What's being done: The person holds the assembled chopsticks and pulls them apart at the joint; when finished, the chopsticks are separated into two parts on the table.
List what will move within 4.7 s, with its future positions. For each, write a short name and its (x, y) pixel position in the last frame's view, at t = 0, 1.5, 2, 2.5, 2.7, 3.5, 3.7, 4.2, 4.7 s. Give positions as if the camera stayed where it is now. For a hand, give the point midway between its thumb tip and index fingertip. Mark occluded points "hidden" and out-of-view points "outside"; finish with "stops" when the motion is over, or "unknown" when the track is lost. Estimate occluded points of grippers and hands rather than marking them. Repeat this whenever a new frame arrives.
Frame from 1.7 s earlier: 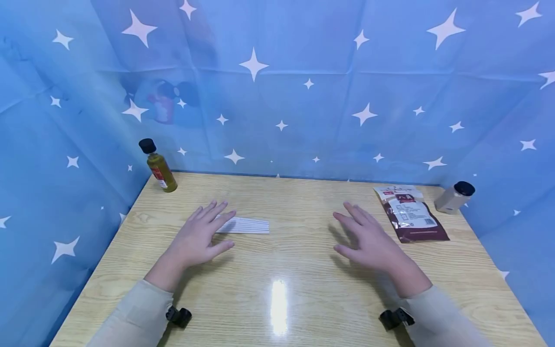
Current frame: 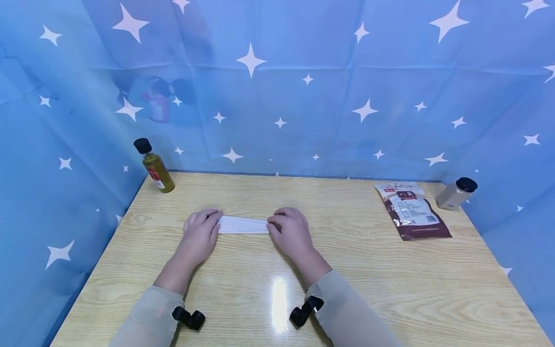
thin white chopstick half: hidden (228, 220) (229, 220) (232, 221) (233, 221) (249, 223) (254, 223) (273, 225) (290, 225)
thin white chopstick half: hidden (254, 220) (252, 220) (255, 222) (256, 222) (272, 222) (276, 222) (295, 224) (313, 225)
left hand: (227, 219) (228, 221) (229, 221) (231, 220) (233, 222) (247, 224) (254, 225) (271, 226) (290, 224)
right hand: (274, 223) (269, 219) (267, 220) (270, 222) (272, 222) (286, 222) (293, 222) (309, 225) (328, 226)

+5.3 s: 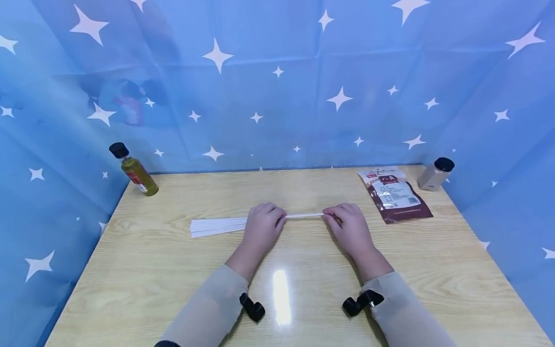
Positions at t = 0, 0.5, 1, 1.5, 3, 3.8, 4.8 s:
thin white chopstick half: (316, 215) (325, 214) (324, 213) (334, 211) stops
left hand: (293, 217) (302, 214) (301, 214) (298, 212) (297, 212) (295, 211) (271, 213)
right hand: (331, 215) (340, 214) (339, 213) (349, 211) (354, 212) (345, 209) (298, 212)

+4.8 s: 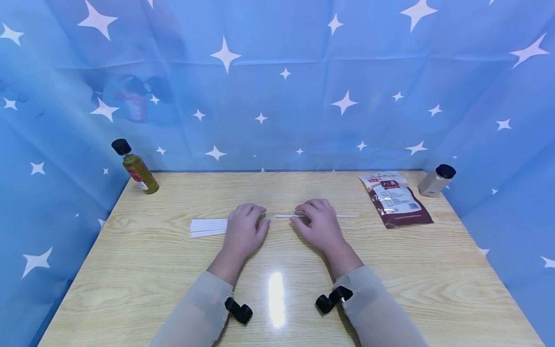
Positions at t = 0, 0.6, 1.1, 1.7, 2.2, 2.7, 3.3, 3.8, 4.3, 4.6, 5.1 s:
left hand: (273, 215) (260, 216) (239, 216) (218, 217) stops
right hand: (300, 215) (278, 218) (262, 218) (253, 219) (253, 220) (255, 221) (253, 220) (255, 217) (258, 212) (259, 212) (262, 217)

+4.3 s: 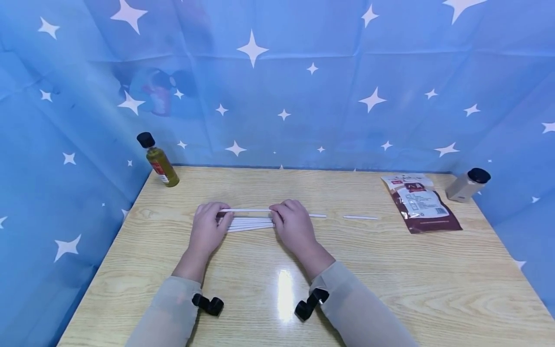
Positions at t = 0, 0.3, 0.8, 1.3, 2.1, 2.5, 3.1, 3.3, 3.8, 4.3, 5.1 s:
thin white chopstick half: (232, 210) (233, 211) (236, 212) (247, 216) (279, 221) (293, 225) (310, 230) (313, 230) (318, 229) stops
thin white chopstick half: (260, 210) (262, 211) (266, 213) (278, 216) (308, 222) (323, 227) (341, 232) (344, 232) stops
left hand: (237, 212) (238, 212) (241, 213) (252, 217) (278, 221) (292, 226) (309, 230) (314, 230) (320, 229) stops
right hand: (277, 210) (279, 210) (282, 216) (295, 218) (325, 224) (340, 228) (358, 234) stops

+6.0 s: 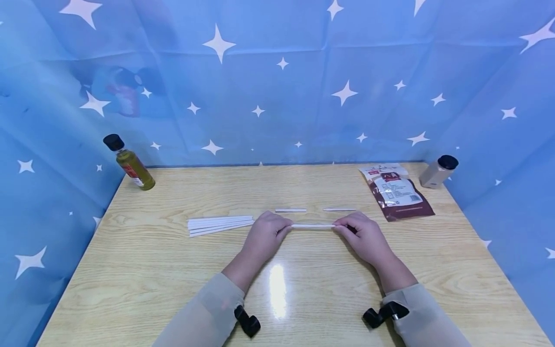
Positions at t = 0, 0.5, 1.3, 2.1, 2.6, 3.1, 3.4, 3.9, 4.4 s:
thin white chopstick half: (299, 226) (299, 226) (300, 230) (303, 231) (297, 226) (297, 223) (299, 218) (302, 216) (302, 214)
thin white chopstick half: (326, 227) (326, 226) (313, 231) (314, 231) (323, 229) (326, 222) (327, 219) (328, 216) (330, 213)
left hand: (300, 226) (300, 226) (307, 230) (307, 231) (302, 228) (303, 224) (304, 219) (306, 215) (306, 213)
right hand: (341, 227) (342, 226) (322, 233) (322, 234) (327, 230) (330, 223) (335, 220) (337, 216) (340, 214)

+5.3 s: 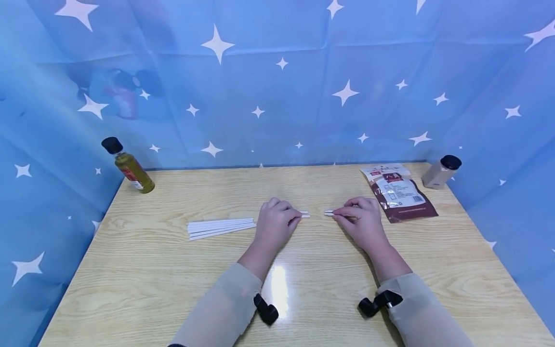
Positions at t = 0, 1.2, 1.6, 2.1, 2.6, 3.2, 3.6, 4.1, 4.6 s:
left hand: (308, 215) (303, 219) (283, 217) (259, 220) (224, 223) (202, 223) stops
right hand: (342, 215) (339, 216) (334, 214) (310, 212) (287, 211) (256, 218) stops

